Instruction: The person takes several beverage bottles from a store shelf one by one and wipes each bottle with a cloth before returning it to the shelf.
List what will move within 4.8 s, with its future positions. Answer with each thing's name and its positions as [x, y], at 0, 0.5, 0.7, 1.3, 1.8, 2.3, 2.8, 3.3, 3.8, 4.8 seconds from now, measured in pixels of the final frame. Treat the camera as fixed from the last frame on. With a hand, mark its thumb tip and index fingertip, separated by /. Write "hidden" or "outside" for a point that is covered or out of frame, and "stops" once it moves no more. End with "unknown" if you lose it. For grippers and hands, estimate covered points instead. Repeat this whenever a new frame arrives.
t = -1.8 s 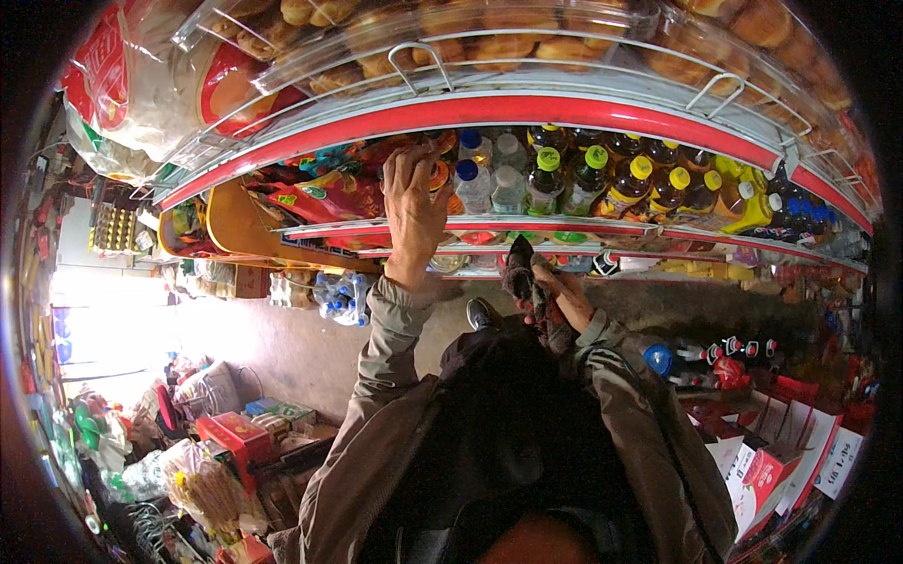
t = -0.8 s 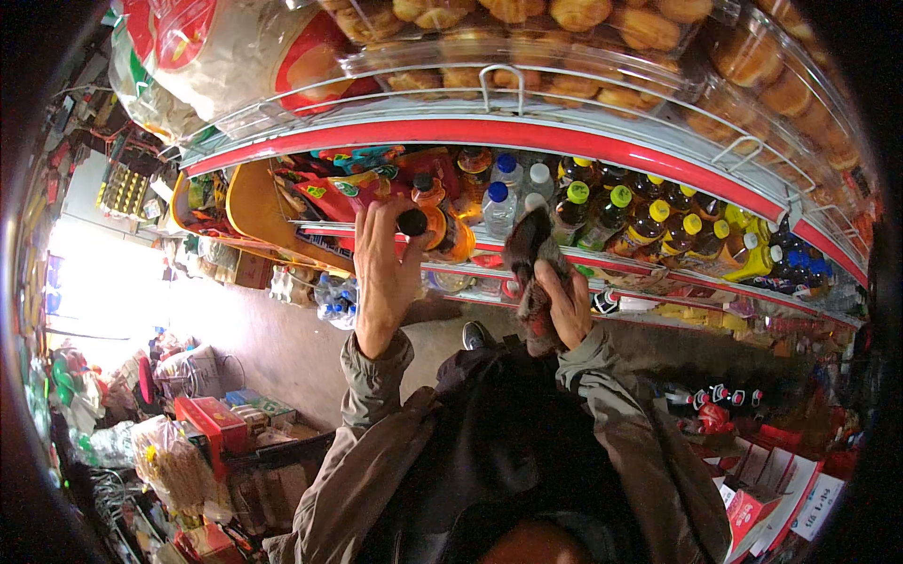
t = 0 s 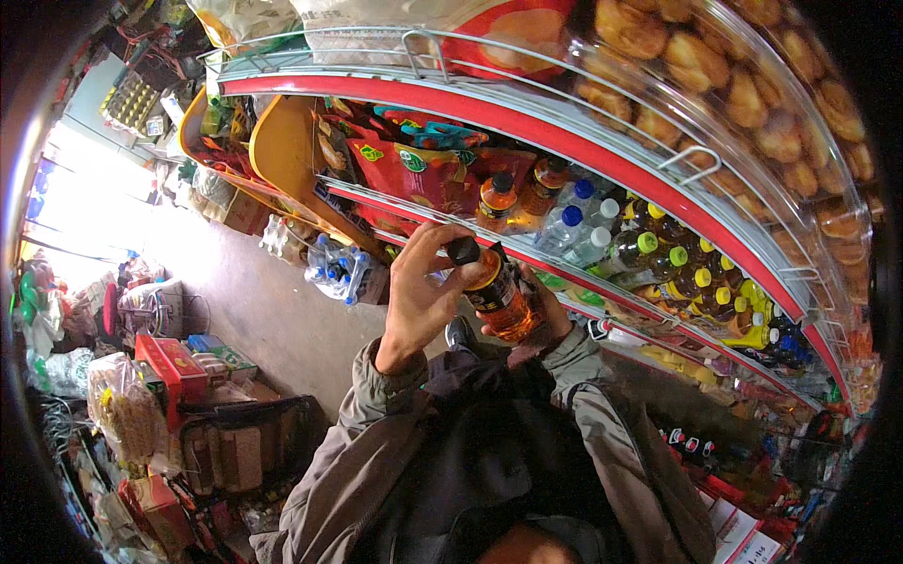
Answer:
gray and red cloth: [533, 331] [493, 324] [475, 334] [489, 339] [534, 290] [505, 249] [460, 283] [450, 317] [500, 301] [497, 319]
black-capped orange drink bottle: [494, 290] [455, 274] [445, 272] [431, 251] [415, 269] [464, 298] [422, 256] [472, 232] [546, 201] [534, 214]
left hand: [478, 269]/[470, 235] [481, 309]/[466, 249] [474, 300]/[465, 262] [469, 258]/[436, 234] [441, 283]/[423, 250] [475, 330]/[467, 272] [430, 268]/[418, 228] [487, 256]/[490, 199] [547, 229]/[563, 174] [533, 225]/[555, 183]
right hand: [529, 268]/[487, 275] [478, 337]/[472, 252] [468, 301]/[461, 263] [489, 286]/[456, 305] [557, 285]/[543, 255] [498, 247]/[499, 228] [475, 260]/[465, 244] [470, 297]/[467, 284] [520, 302]/[502, 301] [514, 315]/[495, 323]

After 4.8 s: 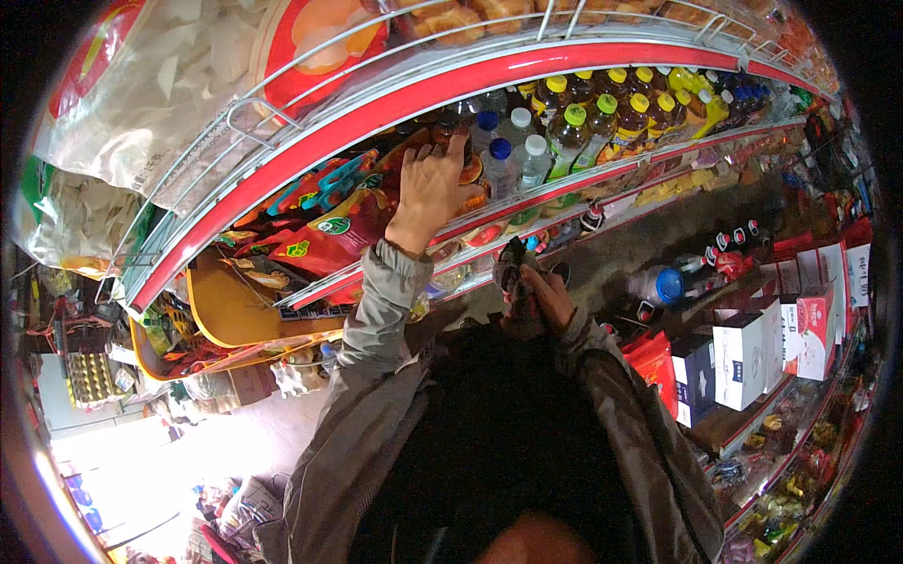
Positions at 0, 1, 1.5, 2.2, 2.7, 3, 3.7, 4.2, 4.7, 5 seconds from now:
gray and red cloth: [515, 285] [517, 239] [470, 225] [497, 284] [471, 313] [472, 326] [510, 246] [441, 233] [470, 281] [470, 333]
black-capped orange drink bottle: hidden [418, 215] [406, 249] [456, 281] [440, 264] [449, 256] [450, 246] [465, 279] [425, 261] [419, 259]
left hand: [473, 186]/[459, 137] [423, 217]/[400, 190] [413, 255]/[395, 229] [417, 290]/[468, 232] [470, 300]/[461, 249] [490, 287]/[474, 261] [453, 279]/[419, 252] [476, 314]/[449, 261] [449, 286]/[411, 244] [452, 287]/[410, 236]
right hand: [525, 269]/[516, 290] [527, 248]/[520, 231] [459, 246]/[465, 211] [500, 271]/[491, 224] [467, 331]/[468, 248] [481, 342]/[472, 258] [518, 247]/[504, 225] [474, 228]/[457, 220] [466, 256]/[450, 255] [461, 316]/[445, 279]

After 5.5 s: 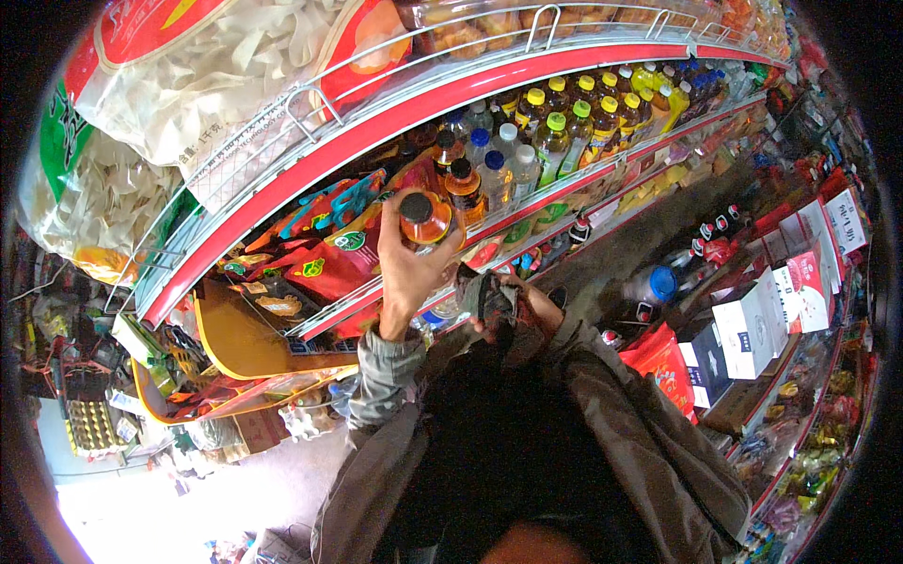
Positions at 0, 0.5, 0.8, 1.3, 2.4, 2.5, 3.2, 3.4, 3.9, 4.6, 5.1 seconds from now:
gray and red cloth: [497, 307] [503, 312] [499, 309] [497, 306] [510, 303] [510, 302] [503, 305] [501, 302] [480, 292] [499, 263] [427, 222]
black-capped orange drink bottle: [423, 220] [441, 196] [435, 196] [435, 201] stops
black-capped orange drink bottle: hidden hidden hidden hidden hidden hidden [377, 161] [370, 175] [422, 262] [396, 267] [468, 302]
left hand: [459, 230]/[423, 196] [455, 215]/[432, 173] [447, 213]/[427, 174] [443, 220]/[429, 176] [397, 143]/[409, 129] [398, 144]/[408, 129] [375, 163]/[347, 142] [355, 198]/[331, 176] [383, 287]/[362, 267] [372, 258]/[396, 242] [460, 282]/[458, 252]
right hand: [502, 277]/[471, 295] [510, 279]/[484, 293] [503, 277]/[483, 293] [504, 277]/[478, 297] [519, 275]/[494, 292] [519, 275]/[494, 292] [510, 280]/[486, 298] [510, 269]/[483, 286] [490, 237]/[458, 217] [518, 240]/[491, 246] [431, 207]/[422, 201]

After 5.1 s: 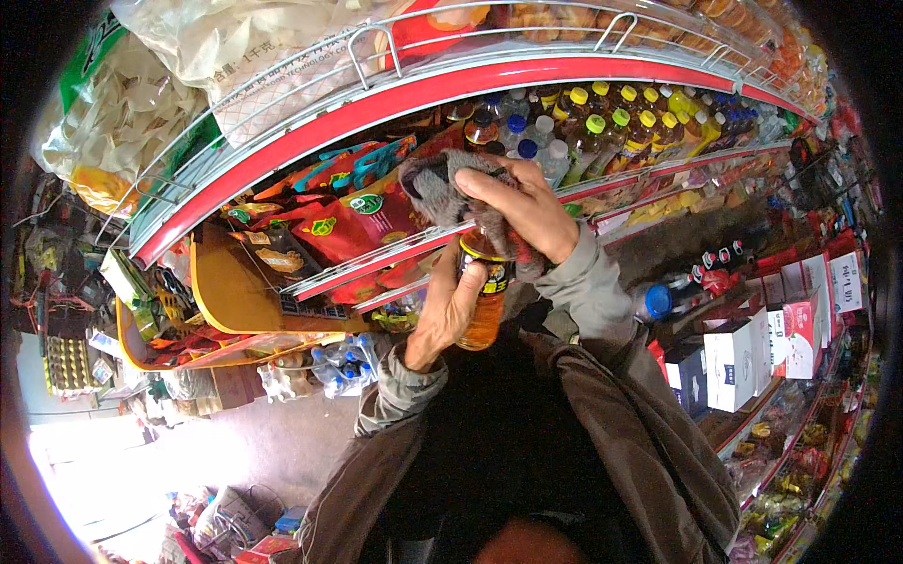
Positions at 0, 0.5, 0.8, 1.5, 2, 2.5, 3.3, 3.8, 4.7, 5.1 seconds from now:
gray and red cloth: [459, 197] [481, 214] [470, 264] [507, 297] [508, 301] [481, 295] [488, 294] [494, 292] [516, 300] [528, 272]
black-capped orange drink bottle: [483, 286] [451, 248] [431, 226] [471, 258] [471, 258] [438, 164] [429, 122] hidden hidden hidden
left hand: [480, 264]/[479, 233] [447, 240]/[440, 221] [437, 223]/[408, 200] [492, 285]/[463, 230] [494, 278]/[474, 227] [431, 172]/[448, 139] [444, 136]/[426, 94] [435, 135]/[453, 114] [456, 123]/[454, 97] [481, 137]/[472, 110]
right hand: [467, 183]/[456, 175] [488, 216]/[477, 197] [464, 262]/[461, 242] [511, 271]/[490, 247] [518, 259]/[488, 248] [498, 270]/[466, 286] [499, 267]/[474, 279] [506, 266]/[484, 272] [531, 279]/[500, 293] [539, 247]/[516, 257]

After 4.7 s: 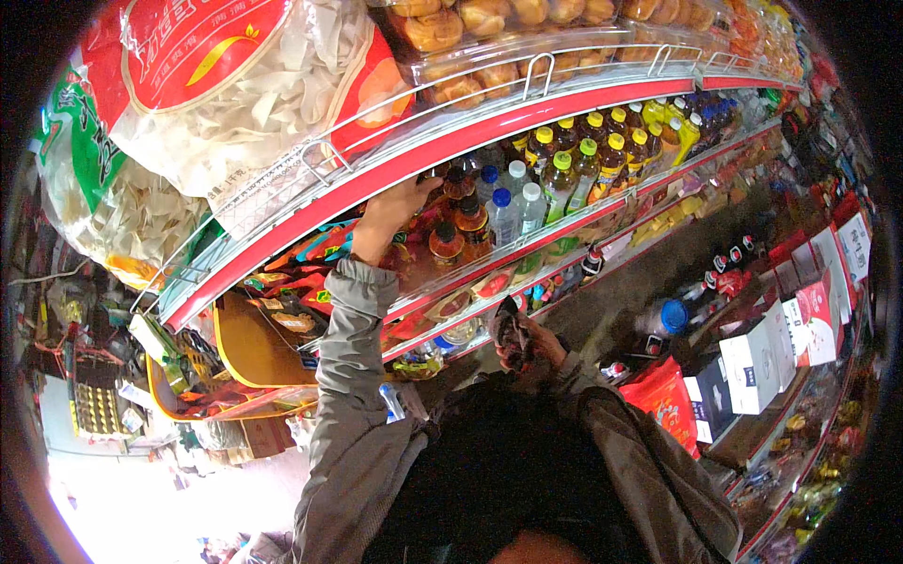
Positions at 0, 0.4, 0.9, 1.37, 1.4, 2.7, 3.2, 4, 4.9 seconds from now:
gray and red cloth: [514, 340] [524, 311] [554, 292] [492, 235] [482, 240] [534, 264] [479, 254] [578, 302] [550, 291]
black-capped orange drink bottle: [457, 185] [455, 185] [457, 175] hidden hidden [475, 282] [515, 292] [537, 254] [470, 162]
left hand: [433, 182]/[427, 159] [461, 190]/[449, 166] [416, 175]/[410, 172] [445, 260]/[428, 238] [449, 264]/[430, 241] [506, 279]/[465, 263] [547, 307]/[490, 277] [555, 273]/[507, 232] [473, 170]/[448, 145]
right hand: [526, 318]/[498, 334] [531, 286]/[512, 298] [564, 272]/[541, 271] [510, 253]/[503, 194] [504, 254]/[496, 196] [550, 247]/[528, 246] [498, 245]/[478, 249] [553, 244]/[524, 257] [553, 268]/[530, 270]

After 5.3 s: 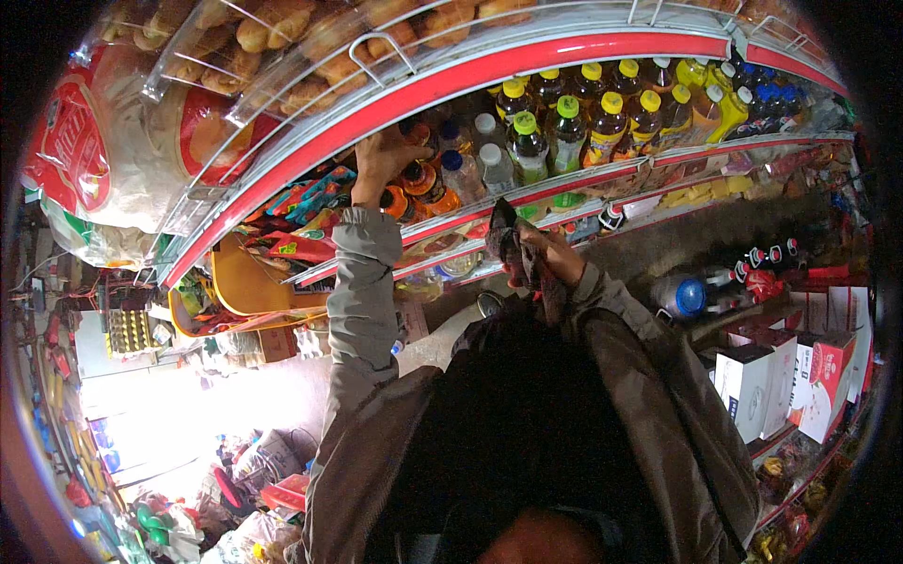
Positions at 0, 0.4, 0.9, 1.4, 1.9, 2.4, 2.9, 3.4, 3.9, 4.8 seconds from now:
gray and red cloth: [518, 254] [523, 248] [524, 248] [518, 244] [384, 192] [429, 191] [482, 279] [501, 289] [460, 188] [458, 268]
black-capped orange drink bottle: hidden hidden hidden [362, 152] [361, 174] [369, 241] [396, 235] [388, 244] [408, 221] [402, 240]
left hand: [431, 152]/[404, 109] [418, 137]/[410, 121] [392, 130]/[387, 118] [355, 144]/[356, 130] [332, 207]/[308, 191] [331, 257]/[313, 239] [406, 233]/[393, 205] [424, 234]/[375, 221] [438, 252]/[390, 225] [415, 248]/[396, 251]
right hand: [527, 236]/[509, 240] [530, 226]/[512, 229] [528, 224]/[518, 235] [528, 226]/[515, 223] [394, 226]/[388, 165] [427, 177]/[416, 177] [457, 215]/[439, 217] [461, 245]/[444, 246] [462, 213]/[460, 186] [418, 217]/[413, 206]

